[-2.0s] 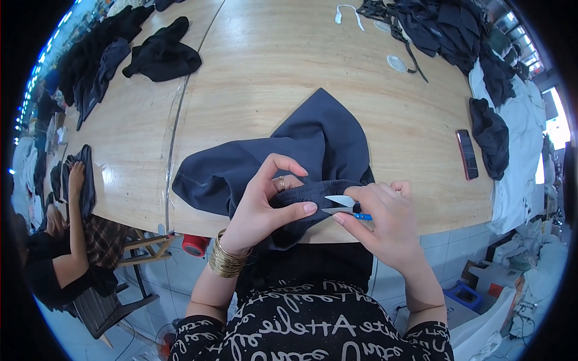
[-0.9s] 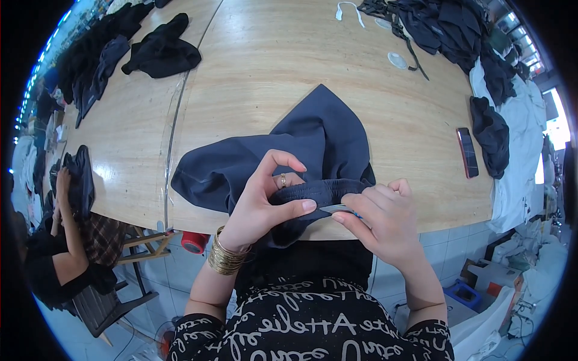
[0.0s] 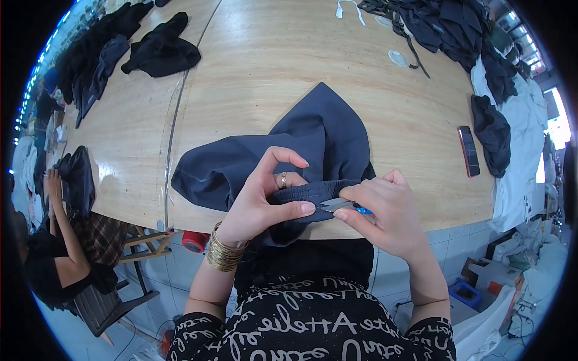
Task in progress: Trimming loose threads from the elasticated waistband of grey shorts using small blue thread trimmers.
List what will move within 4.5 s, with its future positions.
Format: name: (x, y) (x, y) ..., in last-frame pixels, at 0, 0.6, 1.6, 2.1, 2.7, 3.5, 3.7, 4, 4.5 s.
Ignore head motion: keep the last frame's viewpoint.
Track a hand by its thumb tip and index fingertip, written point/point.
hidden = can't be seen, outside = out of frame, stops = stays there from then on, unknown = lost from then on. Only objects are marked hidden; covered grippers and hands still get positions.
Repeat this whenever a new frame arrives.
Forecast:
right hand: (338, 215)/(348, 200) (340, 212)/(352, 203) (338, 206)/(350, 189) (339, 207)/(351, 190) (338, 208)/(351, 189) (334, 205)/(337, 196) (339, 209)/(349, 194) stops

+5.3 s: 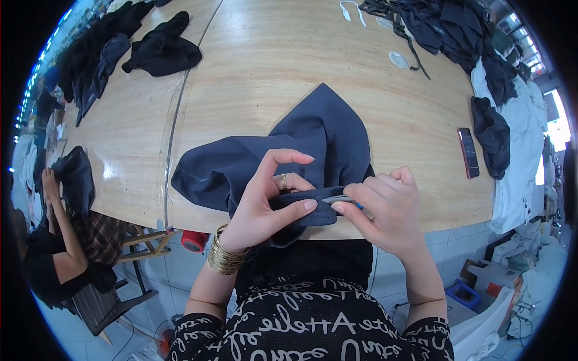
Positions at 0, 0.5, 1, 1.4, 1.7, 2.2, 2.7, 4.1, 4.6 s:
small blue thread trimmers: (350, 201) (378, 207) (382, 220) (390, 204) (362, 217) (361, 194) (361, 206) (358, 200) (363, 204)
left hand: (314, 206)/(308, 160) (290, 197)/(298, 166) (265, 188)/(267, 184) (335, 234)/(355, 236) (302, 176)/(312, 161) (308, 190)/(319, 175) (314, 189)/(322, 175) (308, 188)/(318, 173) (310, 190)/(317, 178)
right hand: (339, 205)/(354, 198) (356, 205)/(358, 186) (369, 198)/(373, 195) (369, 196)/(374, 180) (345, 211)/(351, 195) (333, 200)/(336, 193) (344, 213)/(362, 194) (347, 204)/(361, 193) (351, 208)/(365, 196)

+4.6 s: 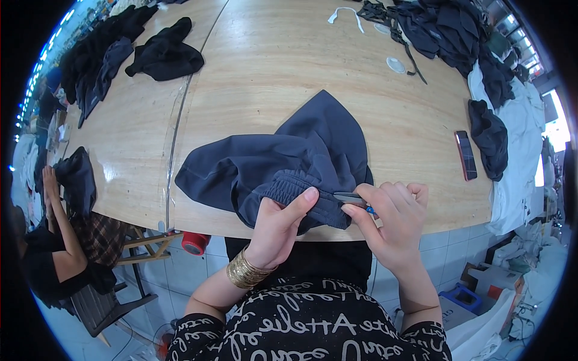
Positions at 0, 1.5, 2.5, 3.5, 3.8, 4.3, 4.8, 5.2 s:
grey shorts: (288, 166) (281, 163) (279, 154) (289, 153) (293, 155) stops
small blue thread trimmers: (359, 202) (405, 178) (375, 209) (336, 184) (342, 177) (335, 193) stops
left hand: (309, 189)/(315, 178) (213, 173)/(237, 154) (272, 183)/(271, 156) (283, 186)/(289, 175) (288, 186)/(296, 173) (288, 189)/(293, 175) (291, 192)/(293, 177) (293, 191)/(295, 178)
right hand: (349, 206)/(361, 194) (395, 172)/(390, 148) (350, 213)/(347, 193) (308, 184)/(317, 180) (314, 182)/(323, 174) (323, 200)/(332, 179) (325, 200)/(334, 180) (320, 204)/(328, 184)

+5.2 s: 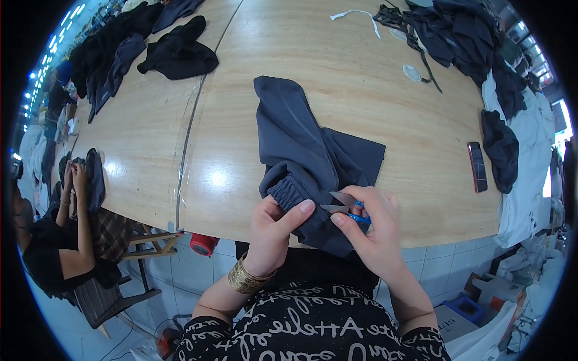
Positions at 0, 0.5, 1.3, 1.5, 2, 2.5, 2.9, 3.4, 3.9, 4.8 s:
grey shorts: (312, 165) (311, 165) (312, 166) (312, 166) (312, 166) (312, 165) (314, 168) (310, 164) (316, 165) (326, 175)
small blue thread trimmers: (352, 209) (354, 208) (353, 206) (354, 207) (376, 200) (354, 231) (346, 220) (341, 220) (339, 228) (372, 206)
left hand: (308, 203)/(310, 189) (307, 203)/(309, 187) (312, 203)/(312, 189) (313, 203)/(313, 189) (308, 200)/(311, 186) (310, 199)/(314, 190) (309, 201)/(312, 191) (311, 202)/(313, 194) (319, 216)/(309, 209) (320, 200)/(324, 188)
right hand: (334, 217)/(343, 198) (341, 213)/(353, 193) (339, 213)/(352, 194) (337, 213)/(345, 198) (357, 204)/(360, 182) (340, 213)/(331, 199) (336, 217)/(335, 207) (341, 210)/(333, 202) (344, 222)/(340, 214) (354, 210)/(367, 196)

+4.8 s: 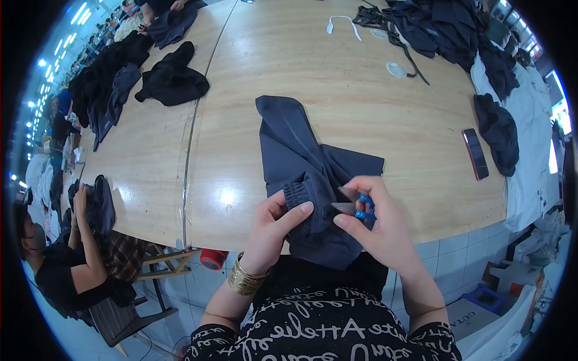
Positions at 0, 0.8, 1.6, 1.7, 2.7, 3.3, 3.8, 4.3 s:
small blue thread trimmers: (358, 206) (349, 216) (369, 200) (356, 213) (345, 223) (349, 222) (347, 220) (345, 219)
right hand: (339, 211)/(352, 196) (331, 223)/(343, 213) (352, 205)/(360, 201) (338, 215)/(350, 201) (331, 226)/(342, 211) stops

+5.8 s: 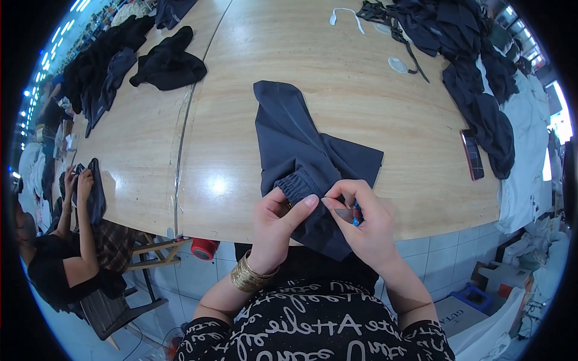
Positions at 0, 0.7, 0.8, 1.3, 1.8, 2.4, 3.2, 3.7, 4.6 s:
small blue thread trimmers: (352, 214) (357, 215) (356, 214) (362, 213) (347, 244) (351, 225) (359, 210) (348, 210) (373, 203)
right hand: (329, 206)/(337, 192) (331, 207)/(340, 191) (330, 206)/(339, 191) (331, 210)/(340, 194) (317, 250)/(323, 241) (320, 229)/(323, 222) (337, 214)/(351, 199) (334, 213)/(345, 200) (349, 199)/(353, 181)

